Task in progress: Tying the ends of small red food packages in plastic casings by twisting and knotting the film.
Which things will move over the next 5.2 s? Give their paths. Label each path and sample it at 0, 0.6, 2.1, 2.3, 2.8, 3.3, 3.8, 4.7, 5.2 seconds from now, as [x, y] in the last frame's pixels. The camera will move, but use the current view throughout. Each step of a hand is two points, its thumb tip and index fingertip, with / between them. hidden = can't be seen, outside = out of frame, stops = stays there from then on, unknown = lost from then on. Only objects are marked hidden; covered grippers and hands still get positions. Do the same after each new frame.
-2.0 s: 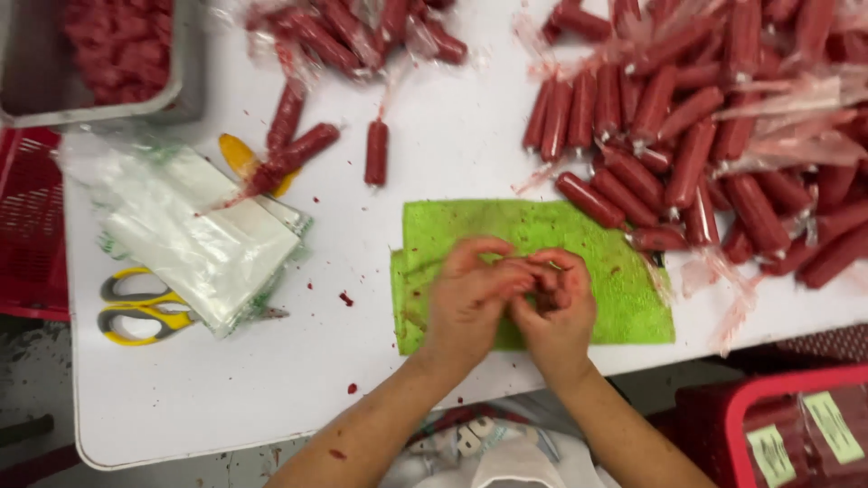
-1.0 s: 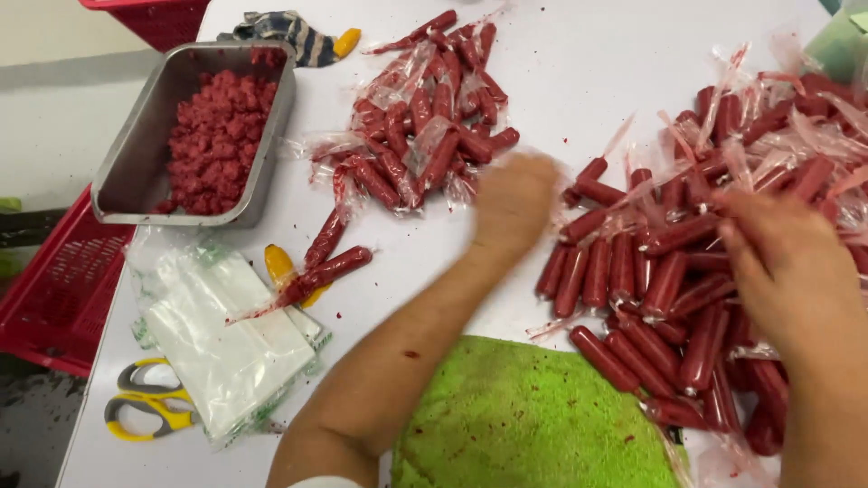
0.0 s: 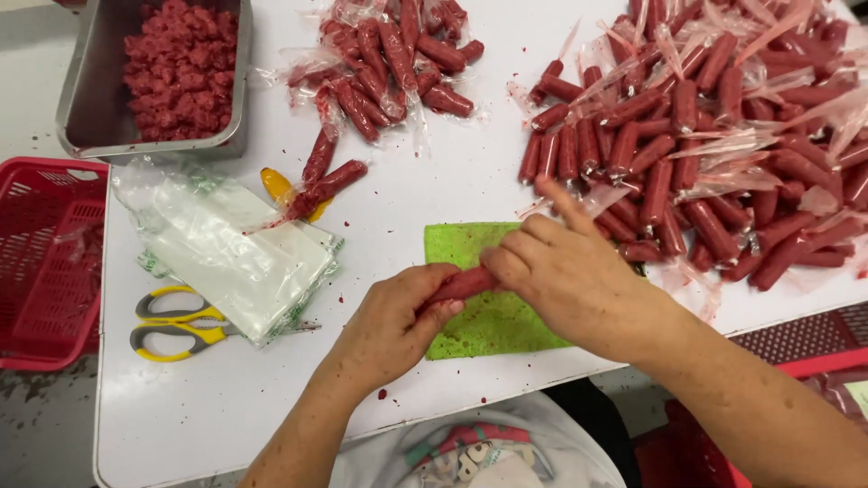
red sausage in clear film: [461, 285] [383, 335] [497, 334] [507, 416] [502, 312] [532, 281] [526, 282] [480, 146] [480, 146]
red sausage in clear film: hidden hidden hidden hidden hidden hidden hidden [490, 306] [504, 388]
left hand: [455, 304]/[459, 279] [393, 350]/[390, 280] [477, 397]/[476, 408] [512, 375]/[499, 378] [489, 304]/[490, 300] [530, 311]/[496, 280] [483, 202]/[488, 201] [489, 277]/[505, 279] [495, 426]/[503, 428]
right hand: [518, 264]/[492, 253] [430, 262]/[428, 275] [511, 374]/[501, 381] [549, 385]/[549, 392] [522, 299]/[516, 309] [509, 281]/[513, 269] [510, 240]/[503, 257] [523, 282]/[507, 288] [542, 408]/[524, 417]

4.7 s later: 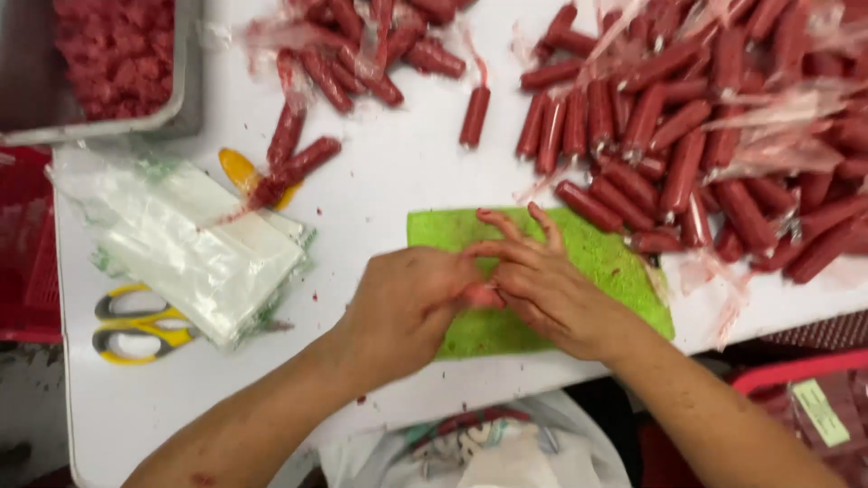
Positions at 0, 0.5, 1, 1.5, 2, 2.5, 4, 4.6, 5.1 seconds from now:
red sausage in clear film: [477, 293] [491, 382] [477, 252] [504, 299] [514, 309] [505, 104] stops
red sausage in clear film: [298, 169] [298, 169] [298, 169] [298, 169] [298, 169] hidden [298, 309] [192, 229] [345, 364]
left hand: [460, 288]/[480, 290] [471, 438]/[480, 443] [494, 312]/[500, 317] [517, 305]/[496, 292] [511, 265]/[529, 267] [292, 195]/[316, 162] [270, 329]/[289, 286] [132, 233]/[138, 216] [343, 370]/[360, 315]
right hand: [504, 289]/[487, 292] [521, 431]/[502, 436] [524, 304]/[508, 301] [512, 308]/[503, 294] [513, 277]/[515, 291] [393, 188]/[369, 128] [271, 289]/[276, 281] [177, 259]/[170, 263] [455, 339]/[453, 339]

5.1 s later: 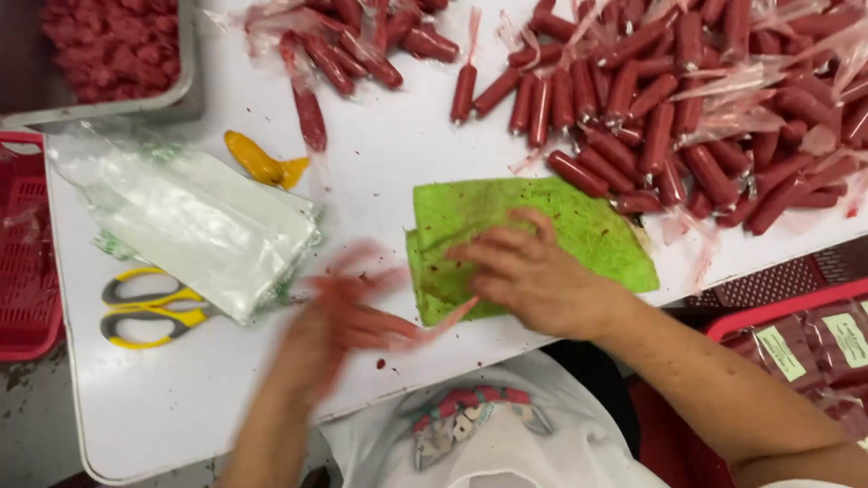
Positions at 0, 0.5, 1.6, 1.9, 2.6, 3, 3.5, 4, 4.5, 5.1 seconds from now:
red sausage in clear film: [373, 325] [504, 328] [507, 248] [527, 232] [502, 154] stops
red sausage in clear film: [311, 118] [311, 118] [311, 118] [311, 118] [462, 246] [485, 306] [475, 317] [497, 333] [475, 290] [511, 258]
left hand: [385, 314]/[392, 271] [511, 278]/[518, 278] [528, 267]/[492, 237] [532, 211]/[544, 209] [403, 162]/[399, 112] [474, 235]/[484, 248] [473, 379]/[491, 393] [494, 395]/[501, 416] [519, 295]/[523, 314] [532, 286]/[506, 268]
right hand: [477, 290]/[475, 291] [570, 297]/[572, 309] [499, 240]/[505, 223] [506, 227]/[515, 225] [419, 178]/[405, 172] [497, 288]/[489, 302] [478, 376]/[479, 372] [529, 377]/[511, 382] [530, 268]/[528, 277] [519, 276]/[508, 271]

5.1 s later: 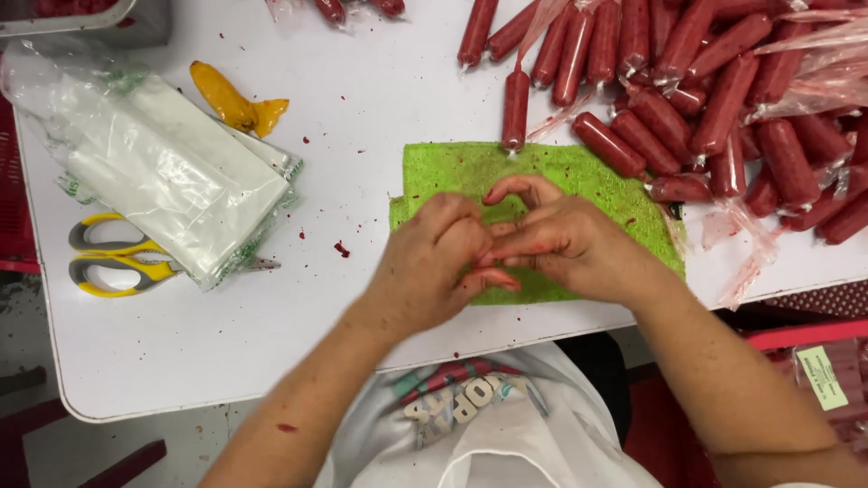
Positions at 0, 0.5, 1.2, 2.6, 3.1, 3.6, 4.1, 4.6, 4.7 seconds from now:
red sausage in clear film: [496, 241] [515, 233] [531, 59] stops
red sausage in clear film: hidden hidden outside [352, 321] [203, 315] [232, 196] [480, 255] [490, 268] [491, 222]
left hand: [510, 283]/[482, 257] [510, 216]/[518, 217] outside [347, 337]/[363, 317] [167, 319]/[192, 299] [162, 180]/[176, 183] [452, 343]/[470, 348] [535, 276]/[543, 294] [528, 267]/[534, 286]
right hand: [499, 266]/[485, 260] [502, 227]/[493, 208] [553, 153]/[583, 48] [398, 280]/[376, 290] outside [241, 210]/[242, 220] [462, 315]/[453, 302] [558, 266]/[557, 268] [537, 246]/[532, 252]

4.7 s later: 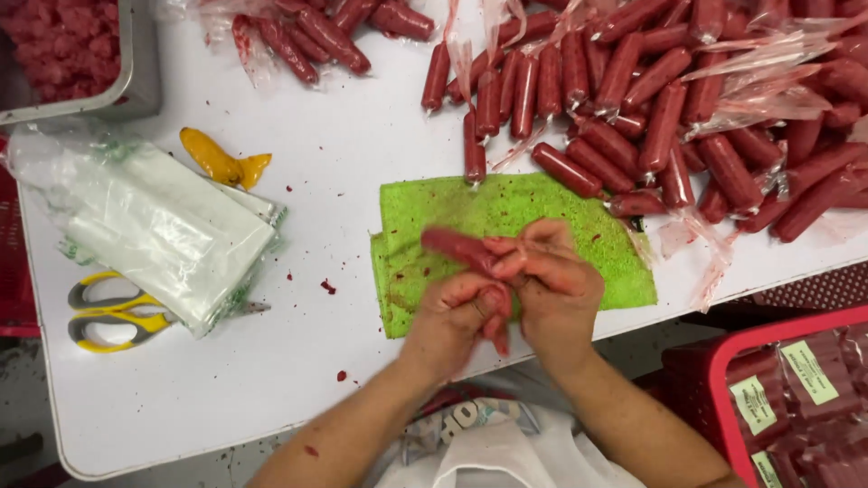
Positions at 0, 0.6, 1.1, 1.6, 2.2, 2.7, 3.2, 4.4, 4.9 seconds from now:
red sausage in clear film: [461, 249] [488, 273] [500, 270] [563, 106] stops
red sausage in clear film: hidden hidden [314, 33] [361, 142] [377, 319] [310, 342] [209, 342] [446, 349] [453, 290]
left hand: [496, 288]/[504, 305] [503, 309]/[474, 277] [414, 152]/[441, 149] [356, 138]/[377, 117] [417, 316]/[395, 327] [351, 361]/[353, 299] [235, 328]/[243, 330] [422, 350]/[438, 356] [425, 286]/[445, 283]
right hand: [498, 268]/[496, 273] [479, 276]/[475, 260] [485, 234]/[475, 239] [481, 187]/[467, 166] [434, 285]/[427, 287] [369, 283]/[378, 279] outside [483, 371]/[481, 377] [479, 281]/[465, 298]

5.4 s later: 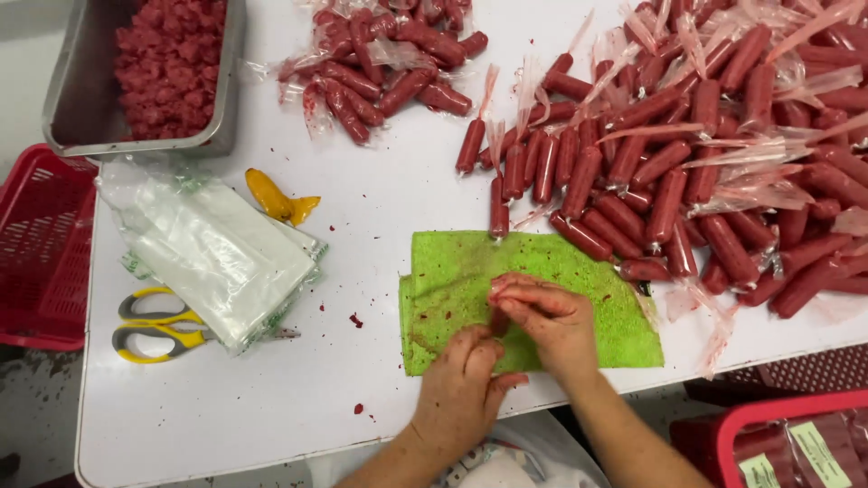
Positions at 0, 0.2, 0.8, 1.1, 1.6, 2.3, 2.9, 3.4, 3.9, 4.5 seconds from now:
red sausage in clear film: [500, 317] [523, 311] hidden hidden hidden hidden hidden hidden hidden hidden
red sausage in clear film: [404, 91] [404, 91] [427, 142] [441, 176] [372, 301] [263, 365] [189, 337] [322, 365] [465, 383] [468, 270]
left hand: [516, 366]/[493, 341] [495, 332]/[456, 278] [433, 105]/[407, 73] [445, 182]/[450, 184] [379, 310]/[391, 302] [315, 385]/[297, 290] [207, 309]/[205, 302] [334, 362]/[345, 365] [452, 427]/[454, 437] [464, 311]/[476, 308]
right hand: [503, 310]/[500, 301] [499, 309]/[525, 294] [592, 164]/[617, 96] [490, 201]/[440, 142] [462, 280]/[401, 264] [323, 310]/[327, 315] [179, 102]/[55, 71] [395, 336]/[395, 342] [484, 417]/[476, 427] [495, 302]/[493, 305]

